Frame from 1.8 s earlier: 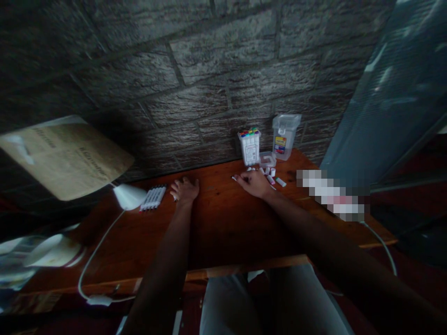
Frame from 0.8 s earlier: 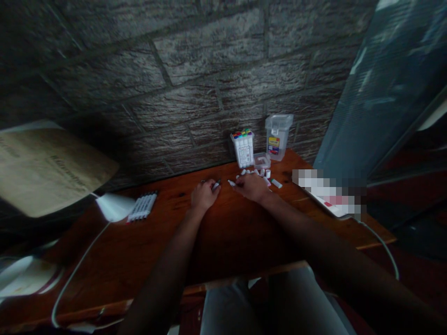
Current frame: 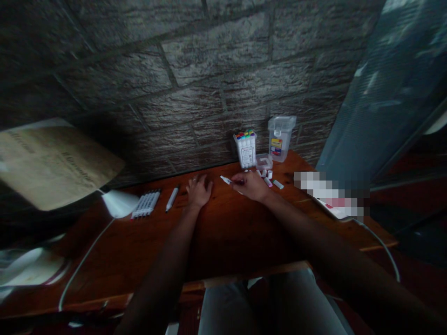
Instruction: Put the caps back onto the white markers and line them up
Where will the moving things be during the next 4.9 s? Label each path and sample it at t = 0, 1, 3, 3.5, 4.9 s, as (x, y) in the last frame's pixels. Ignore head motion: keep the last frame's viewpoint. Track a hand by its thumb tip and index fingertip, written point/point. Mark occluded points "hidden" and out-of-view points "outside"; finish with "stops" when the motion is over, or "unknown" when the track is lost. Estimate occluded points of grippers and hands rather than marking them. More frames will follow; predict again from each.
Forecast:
white dual-tip marker: (230, 183) (230, 180) (228, 186) (227, 186) (225, 194)
left hand: (210, 182)/(207, 176) (230, 187)/(231, 188) (226, 177)/(225, 187) (230, 181)/(227, 190) unknown
right hand: (231, 185)/(230, 186) (225, 183)/(224, 179) (224, 193)/(224, 198) (224, 195)/(224, 200) (219, 195)/(224, 203)

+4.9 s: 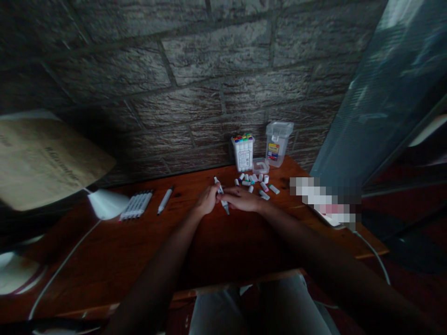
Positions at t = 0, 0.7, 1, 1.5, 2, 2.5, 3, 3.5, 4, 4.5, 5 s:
white dual-tip marker: (221, 195) (221, 196) (221, 194) (222, 193) (224, 194) (223, 195) (224, 192) (223, 195) (216, 187) (216, 190) (212, 190)
right hand: (215, 197)/(220, 204) (216, 198)/(221, 203) (219, 198)/(219, 202) (217, 197)/(217, 201) (218, 198)/(226, 202) (216, 197)/(220, 203) (217, 197)/(221, 201) (215, 194)/(215, 198) (219, 182)/(222, 203) (211, 194)/(222, 204) (218, 183)/(221, 202)

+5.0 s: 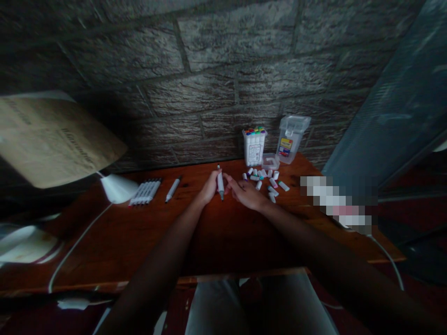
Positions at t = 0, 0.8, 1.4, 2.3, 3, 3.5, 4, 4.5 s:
left hand: (222, 167)/(232, 181) (232, 171)/(233, 183) stops
right hand: (227, 176)/(228, 196) (222, 185)/(232, 196) (225, 184)/(229, 194) (227, 185)/(227, 194) (223, 184)/(223, 193) stops

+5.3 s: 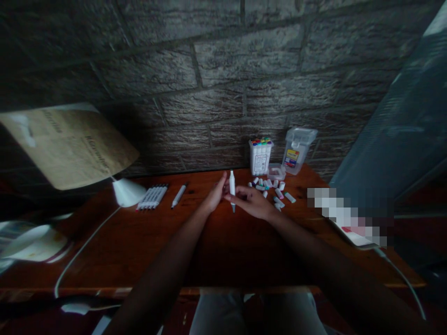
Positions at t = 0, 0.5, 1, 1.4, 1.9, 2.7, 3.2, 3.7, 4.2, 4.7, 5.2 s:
white dual-tip marker: (233, 191) (232, 190) (232, 187) (242, 191) (243, 191) (237, 188) (235, 192) (232, 197) (243, 186) (248, 187) (251, 187)
white dual-tip marker: (179, 195) (179, 195) (179, 195) (179, 195) (179, 195) (179, 195) (179, 195) (179, 195) (179, 195) (198, 197) (218, 199)
left hand: (228, 170)/(231, 187) (232, 177)/(230, 189) (236, 182)/(233, 192) (238, 182)/(236, 193) (240, 185)/(238, 191) (239, 187)/(235, 193) (237, 192)/(236, 193) (242, 189)/(237, 195) (238, 186)/(238, 190) (201, 187)/(204, 185) (218, 192)/(227, 192)
right hand: (226, 198)/(229, 201) (225, 199)/(229, 200) (227, 197)/(236, 197) (227, 196)/(235, 200) (230, 189)/(232, 201) (230, 188)/(234, 196) (228, 194)/(233, 201) (227, 194)/(218, 193) (243, 177)/(234, 178) (246, 177)/(239, 179) (250, 175)/(242, 176)

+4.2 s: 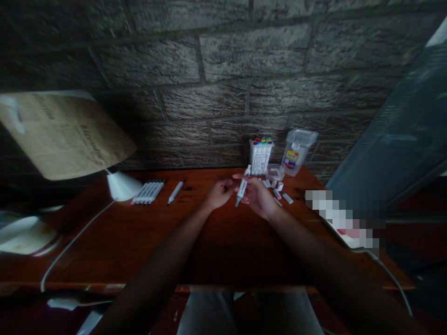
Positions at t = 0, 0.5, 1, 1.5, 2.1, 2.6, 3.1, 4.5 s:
white dual-tip marker: (242, 186) (247, 187) (250, 187) (254, 183) (255, 181) (248, 183) stops
white dual-tip marker: (175, 192) (197, 195) (217, 198) (239, 195) (246, 175) (243, 177) (240, 179) (237, 181)
left hand: (237, 186)/(236, 190) (198, 185)/(201, 183) (215, 191)/(225, 191) (230, 196)/(236, 195) (246, 186)/(248, 183) (245, 191)/(241, 185) stops
right hand: (243, 177)/(233, 178) (246, 177)/(238, 179) (250, 175)/(241, 176) (255, 171)/(247, 172) (249, 168)/(248, 176) (239, 181)/(235, 177) (237, 185)/(234, 180) (238, 181)/(237, 183)

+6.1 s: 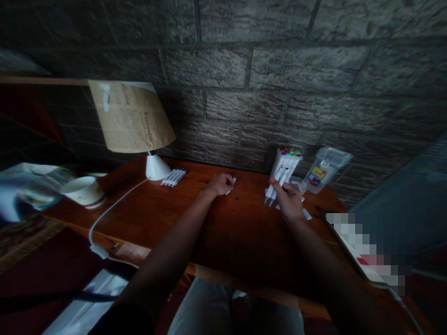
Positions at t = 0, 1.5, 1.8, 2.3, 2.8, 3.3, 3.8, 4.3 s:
white dual-tip marker: (279, 187) (270, 196) (271, 197) (270, 198) (274, 196) (266, 201) (268, 198) (265, 203)
white dual-tip marker: (273, 184) (264, 191) (264, 192) (264, 192) (268, 190) (260, 196) (263, 192) (257, 196)
white dual-tip marker: (231, 185) (264, 185) (264, 186) (265, 187) (272, 184) (272, 177) (274, 182) (269, 190)
left hand: (231, 189)/(234, 187) (261, 195)/(259, 192) (262, 196)/(258, 191) (264, 194)/(256, 192) (257, 189)/(266, 179) (260, 181)/(256, 179) (259, 181)/(259, 178) (258, 185)/(259, 185)
right hand: (270, 179)/(269, 186) (260, 188)/(257, 186) (260, 187)/(257, 186) (262, 185)/(257, 186) (266, 181)/(265, 186) (258, 184)/(257, 192) (263, 181)/(255, 189) (257, 188)/(251, 197)

